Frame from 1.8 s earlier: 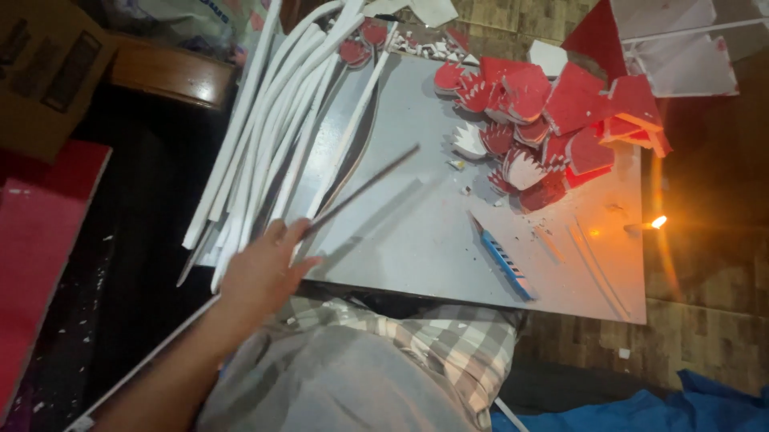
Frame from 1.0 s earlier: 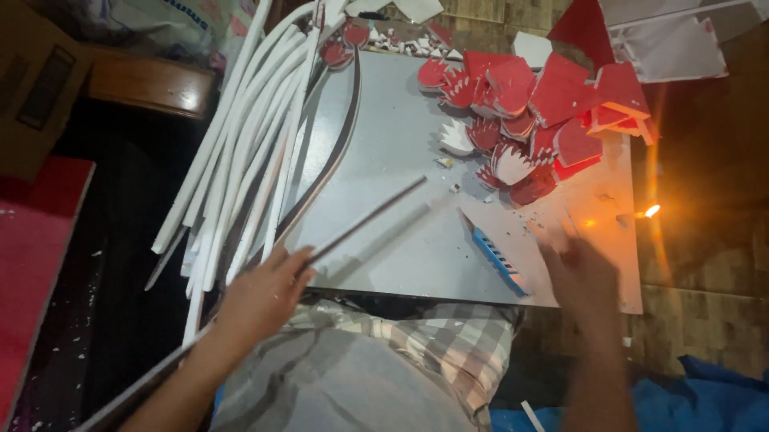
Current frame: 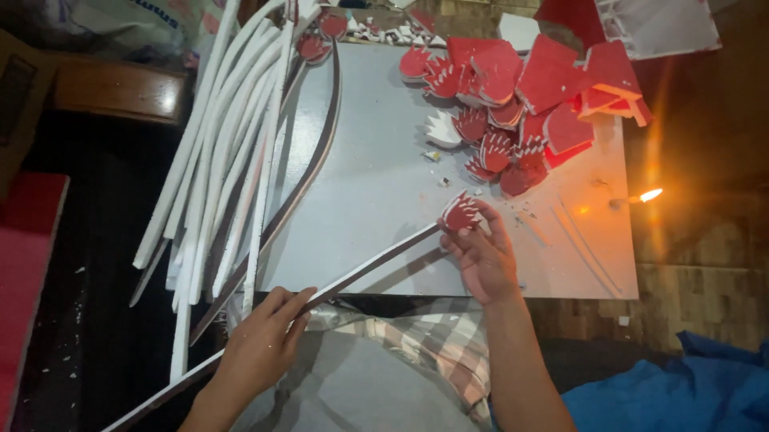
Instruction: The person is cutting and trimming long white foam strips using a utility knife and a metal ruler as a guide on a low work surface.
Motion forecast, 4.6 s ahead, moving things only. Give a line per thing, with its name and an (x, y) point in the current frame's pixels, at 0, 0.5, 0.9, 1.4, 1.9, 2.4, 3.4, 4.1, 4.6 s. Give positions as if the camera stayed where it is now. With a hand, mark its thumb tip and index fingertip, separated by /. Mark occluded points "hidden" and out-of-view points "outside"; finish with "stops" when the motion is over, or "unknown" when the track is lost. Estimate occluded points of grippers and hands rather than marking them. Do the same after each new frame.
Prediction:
long dark-faced foam strip: (252, 338) (245, 338) (217, 349) (197, 310) (197, 310) (198, 308) (206, 238) (218, 237) (216, 237)
red and white foam flower cutout: (460, 214) (449, 219) (412, 231) (415, 232) (416, 234) (416, 233) (432, 210) stops
short translucent glue stick: (535, 229) (535, 229) (535, 229) (535, 229) (535, 229) (535, 229) (567, 229) (645, 216) (645, 216)
left hand: (302, 321)/(311, 293) (308, 314)/(314, 287) (378, 267)/(380, 249) (389, 251)/(389, 240) (386, 249)/(392, 240) (385, 249)/(391, 238) (391, 220)/(390, 208) stops
right hand: (467, 235)/(476, 202) (454, 240)/(464, 207) (415, 252)/(431, 221) (413, 254)/(430, 218) (413, 254)/(431, 219) (413, 252)/(430, 220) (567, 251)/(569, 246) (645, 220)/(651, 229) (645, 217)/(655, 226)

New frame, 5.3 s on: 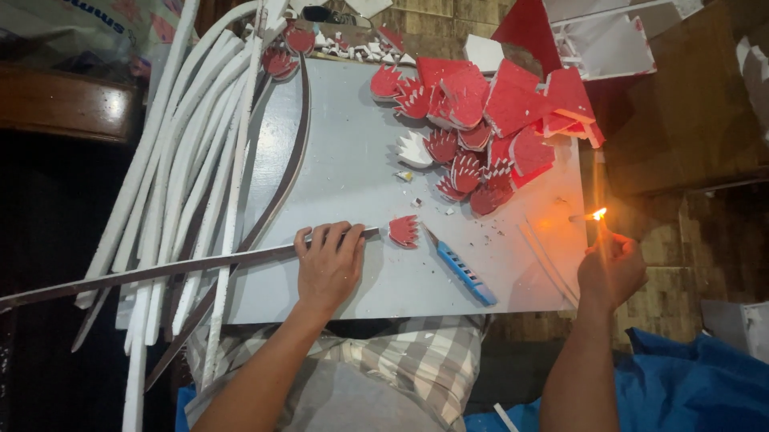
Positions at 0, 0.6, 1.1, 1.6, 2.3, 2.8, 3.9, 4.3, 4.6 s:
short translucent glue stick: (602, 230) (436, 245) (393, 252) (395, 250) (400, 249) (504, 239) stops
right hand: (605, 228)/(603, 241) (451, 251)/(448, 239) (400, 256)/(391, 247) (395, 259)/(393, 245) (404, 260)/(398, 249) (502, 239)/(505, 227) (398, 250)/(412, 216) (400, 244)/(408, 215) (398, 243)/(405, 213)

